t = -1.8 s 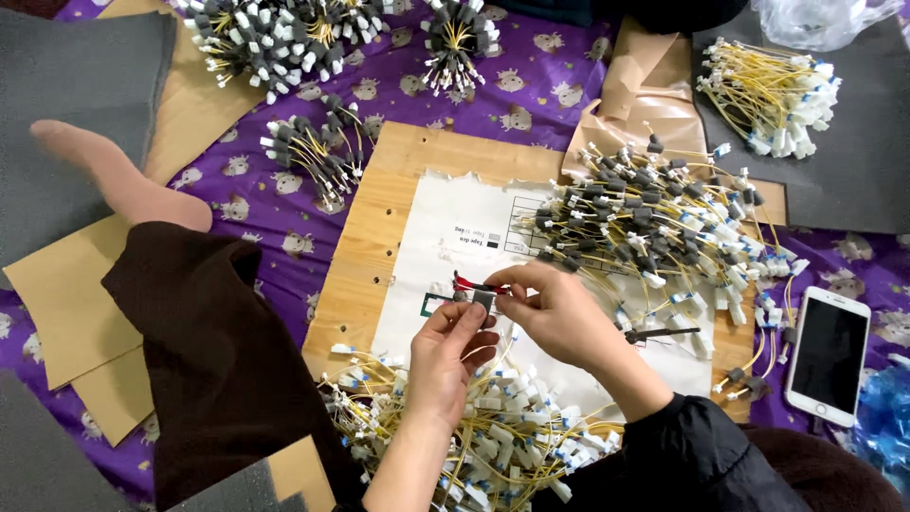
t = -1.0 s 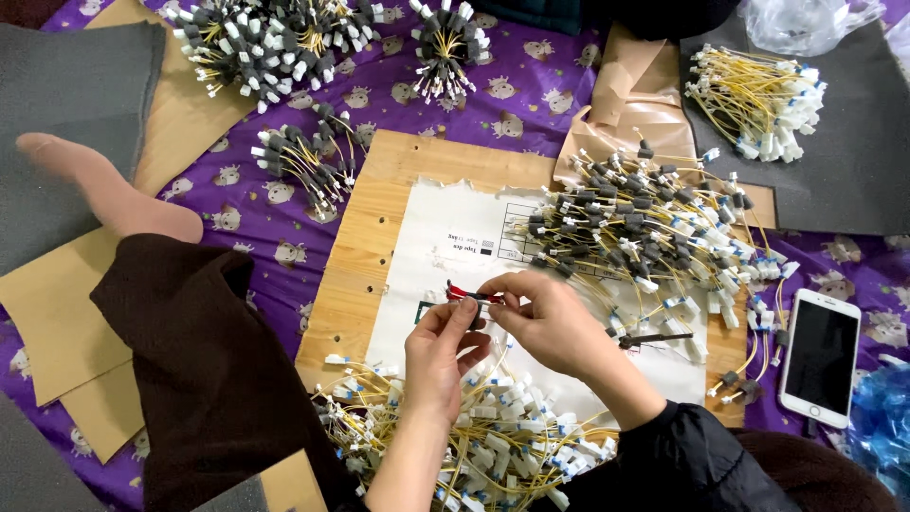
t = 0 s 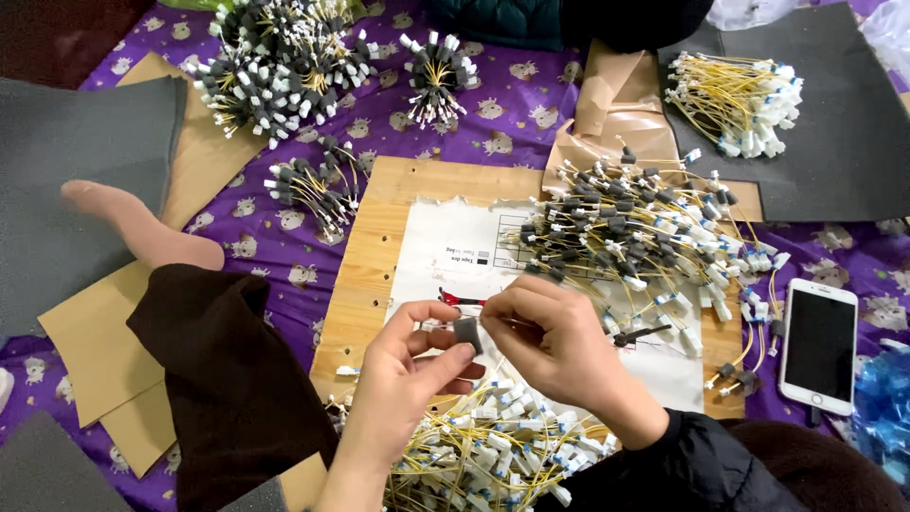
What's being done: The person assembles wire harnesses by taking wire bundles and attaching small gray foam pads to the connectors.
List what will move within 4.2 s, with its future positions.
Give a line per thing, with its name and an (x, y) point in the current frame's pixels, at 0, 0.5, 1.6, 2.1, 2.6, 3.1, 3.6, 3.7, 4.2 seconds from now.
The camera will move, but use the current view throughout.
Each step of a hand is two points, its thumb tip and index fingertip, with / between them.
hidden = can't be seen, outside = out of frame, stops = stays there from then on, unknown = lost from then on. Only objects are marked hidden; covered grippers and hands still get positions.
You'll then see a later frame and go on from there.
yellow wire with white connectors: (481, 330) (470, 341) (576, 280) hidden hidden hidden hidden hidden hidden
gray foam pad: (466, 334) (453, 335) (557, 280) hidden hidden hidden hidden hidden hidden
yellow wire with white connectors: hidden hidden hidden (474, 374) (443, 384) (462, 305) (475, 316) stops
left hand: (468, 348)/(455, 324) (410, 313)/(438, 294) (473, 361)/(473, 342) (453, 392)/(453, 403) (419, 415)/(431, 410) (436, 292)/(436, 299) (306, 475)/(321, 458) outside/(300, 483) outside/(271, 493)
right hand: (484, 320)/(484, 324) (478, 335)/(474, 340) (586, 283)/(569, 286) (476, 376)/(448, 357) (469, 374)/(468, 381) (473, 310)/(465, 303) (475, 321)/(466, 310) (480, 319)/(470, 306) (483, 318)/(471, 303)

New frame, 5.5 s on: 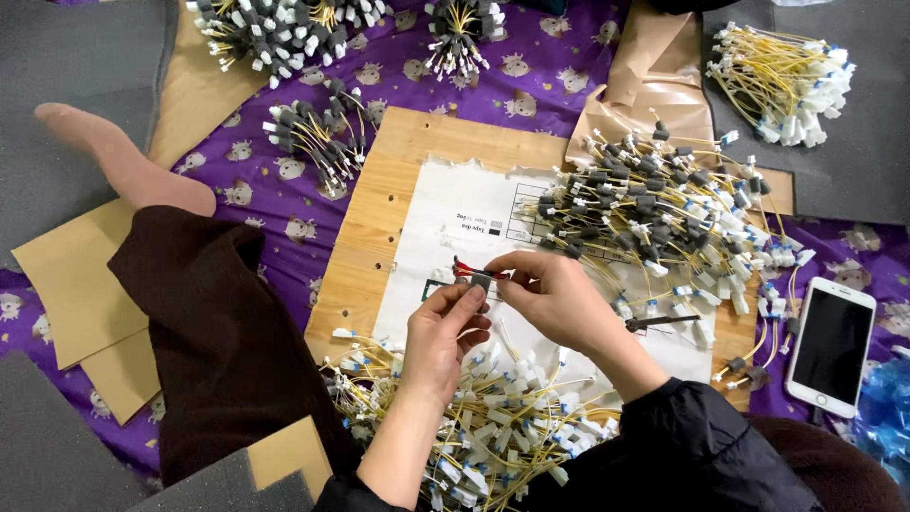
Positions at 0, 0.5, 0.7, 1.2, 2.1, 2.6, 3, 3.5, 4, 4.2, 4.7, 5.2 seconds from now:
yellow wire with white connectors: (498, 282) (494, 291) (497, 285) (497, 293) (517, 324) (508, 307) (615, 235) hidden hidden hidden hidden hidden
gray foam pad: (479, 284) (481, 294) (482, 285) (485, 299) (495, 310) (495, 306) (598, 231) hidden hidden hidden hidden hidden
yellow wire with white connectors: hidden hidden hidden hidden hidden hidden hidden (470, 291) (500, 280) (508, 274) stops
left hand: (480, 289)/(478, 292) (482, 273)/(480, 293) (482, 288)/(491, 320) (473, 291)/(483, 283) (507, 333)/(506, 281) (497, 318)/(502, 287) (490, 342)/(487, 325) (465, 279)/(465, 273) (385, 336)/(387, 333) (273, 460)/(291, 415) (270, 482)/(260, 449) (268, 478)/(276, 437)
right hand: (504, 286)/(489, 272) (501, 293)/(485, 277) (498, 286)/(494, 275) (507, 296)/(497, 286) (508, 297)/(503, 314) (502, 310)/(501, 312) (625, 233)/(606, 222) (488, 289)/(461, 272) (502, 287)/(489, 251) (511, 279)/(494, 247) (515, 276)/(502, 239) (513, 277)/(499, 239)

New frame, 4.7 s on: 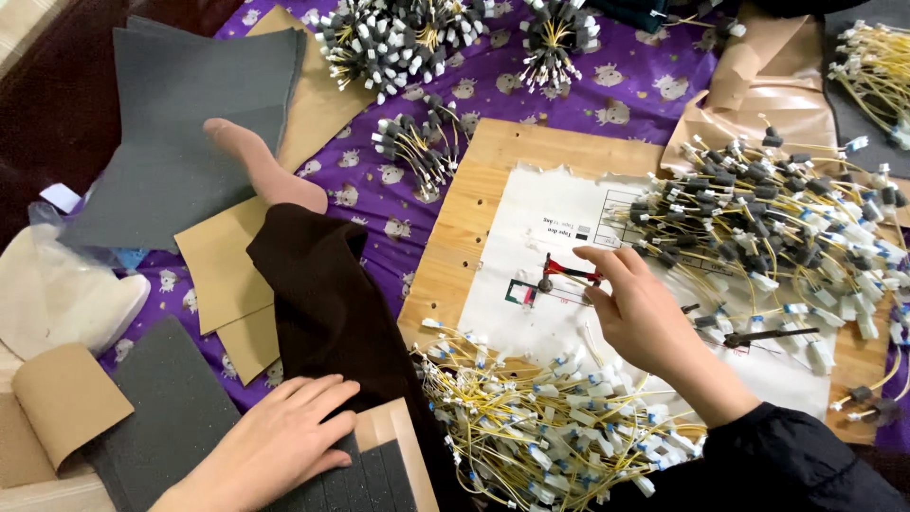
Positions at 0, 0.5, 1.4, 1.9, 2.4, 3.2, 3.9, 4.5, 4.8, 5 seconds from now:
yellow wire with white connectors: (586, 284) (583, 286) (571, 288) (561, 292) (559, 298) (562, 308) (555, 310) (579, 314) (699, 243) hidden
gray foam pad: hidden hidden (530, 309) (543, 295) (547, 299) (549, 312) (538, 306) (634, 257) (677, 235) hidden
left hand: (346, 462)/(340, 430) (344, 459)/(354, 422) (527, 331)/(526, 331) (539, 302)/(538, 307) (547, 282)/(544, 310) (534, 296)/(547, 296) (494, 278)/(525, 263) (567, 329)/(576, 306) (547, 345)/(548, 314) (541, 405)/(525, 405)
right hand: (589, 291)/(578, 254) (587, 292)/(574, 253) (567, 291)/(559, 286) (562, 291)/(554, 291) (568, 301)/(550, 291) (573, 305)/(568, 309) (567, 310)/(560, 312) (567, 308)/(570, 330) (700, 242)/(690, 231) (718, 234)/(720, 202)

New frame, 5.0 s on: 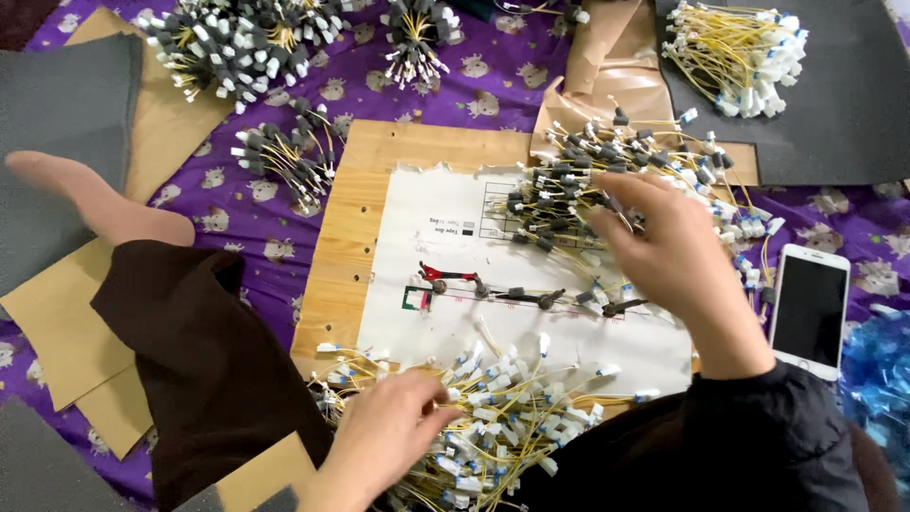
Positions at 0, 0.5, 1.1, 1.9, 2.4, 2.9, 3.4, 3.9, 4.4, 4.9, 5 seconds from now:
yellow wire with white connectors: (455, 397) (427, 316) (435, 283) (468, 276) (465, 277) (464, 291) (459, 295) (459, 302) (440, 298) (435, 326) (434, 325)
gray foam pad: hidden hidden hidden hidden outside (451, 304) (443, 298) (443, 304) (422, 304) (421, 335) (419, 336)
left hand: (460, 410)/(446, 412) (418, 322)/(427, 325) (354, 332)/(365, 326) outside/(235, 478) outside (450, 308)/(455, 318) (438, 296)/(445, 309) (447, 283)/(447, 311) (373, 289)/(456, 322) (411, 325)/(424, 315) (423, 336)/(423, 309)
right hand: (591, 214)/(591, 180) (437, 325)/(413, 308) (454, 290)/(428, 283) (472, 280)/(476, 275) (465, 284)/(469, 277) (464, 291)/(458, 276) (465, 295)/(457, 284) (466, 300)/(460, 287) (446, 296)/(445, 302) (442, 321)/(438, 324) (440, 321)/(441, 325)

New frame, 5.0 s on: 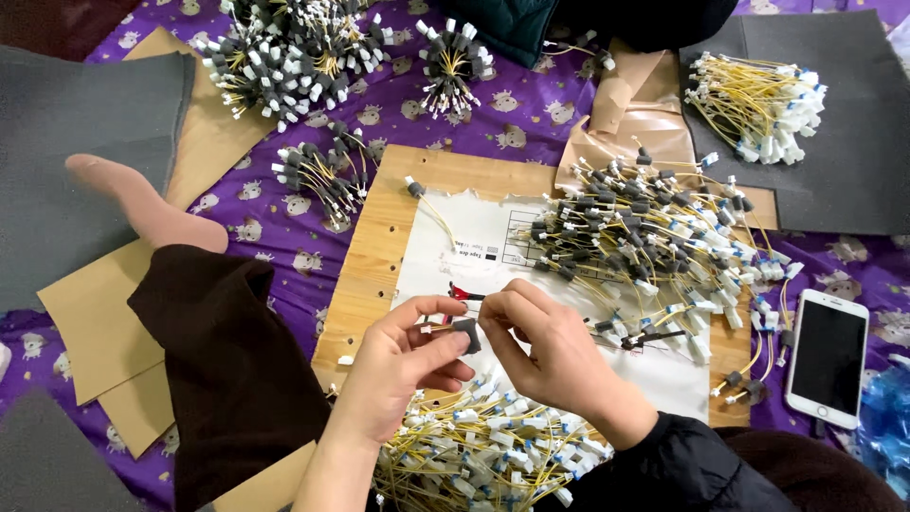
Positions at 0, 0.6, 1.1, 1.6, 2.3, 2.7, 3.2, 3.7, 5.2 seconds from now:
yellow wire with white connectors: (478, 327) (474, 324) (484, 322) (509, 326) (501, 309) (507, 325) hidden hidden hidden
gray foam pad: (464, 336) (458, 324) (467, 328) (474, 324) (486, 318) hidden hidden hidden hidden
yellow wire with gray foam sleeve: (435, 215) (435, 215) (435, 215) (435, 215) (435, 215) (435, 215) (440, 221) (432, 238) (456, 301)
left hand: (466, 337)/(465, 312) (419, 301)/(442, 283) (452, 335)/(454, 296) (455, 336)/(454, 295) (476, 339)/(477, 286) (497, 345)/(501, 321) (456, 252)/(443, 244) (432, 272)/(425, 277) (431, 293)/(439, 291)
right hand: (486, 322)/(486, 326) (487, 323)/(483, 327) (495, 323)/(493, 330) (497, 337)/(493, 310) (511, 312)/(506, 311) (501, 325)/(504, 337) (632, 255)/(641, 224) (590, 254)/(572, 231) (473, 306)/(460, 300)

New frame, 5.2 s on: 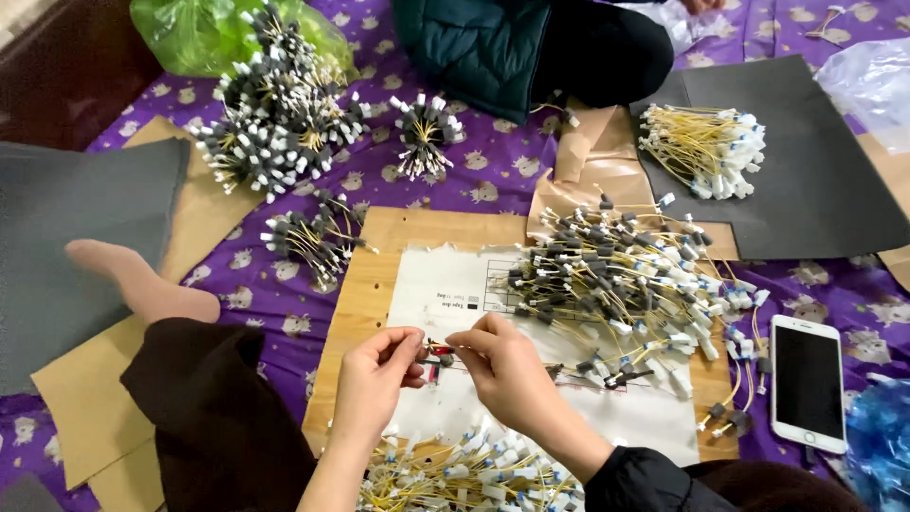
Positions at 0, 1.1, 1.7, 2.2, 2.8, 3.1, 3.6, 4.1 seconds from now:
yellow wire with gray foam sleeve: (444, 346) (476, 347) (472, 351) (467, 357) (461, 362) (460, 367) (437, 368) (445, 378)
gray foam pad: hidden hidden outside (450, 368) (446, 368) (450, 368) (423, 354) (432, 382)
left hand: (418, 340)/(427, 337) outside outside (448, 369)/(451, 387) (442, 358)/(447, 378) (462, 361)/(452, 387) (376, 350)/(443, 361) (440, 396)/(428, 364)
right hand: (459, 349)/(446, 344) (480, 351)/(471, 333) (473, 357)/(466, 340) (467, 359)/(459, 346) (464, 364)/(456, 350) (464, 366)/(455, 355) (451, 368)/(449, 374) (449, 372)/(449, 382)

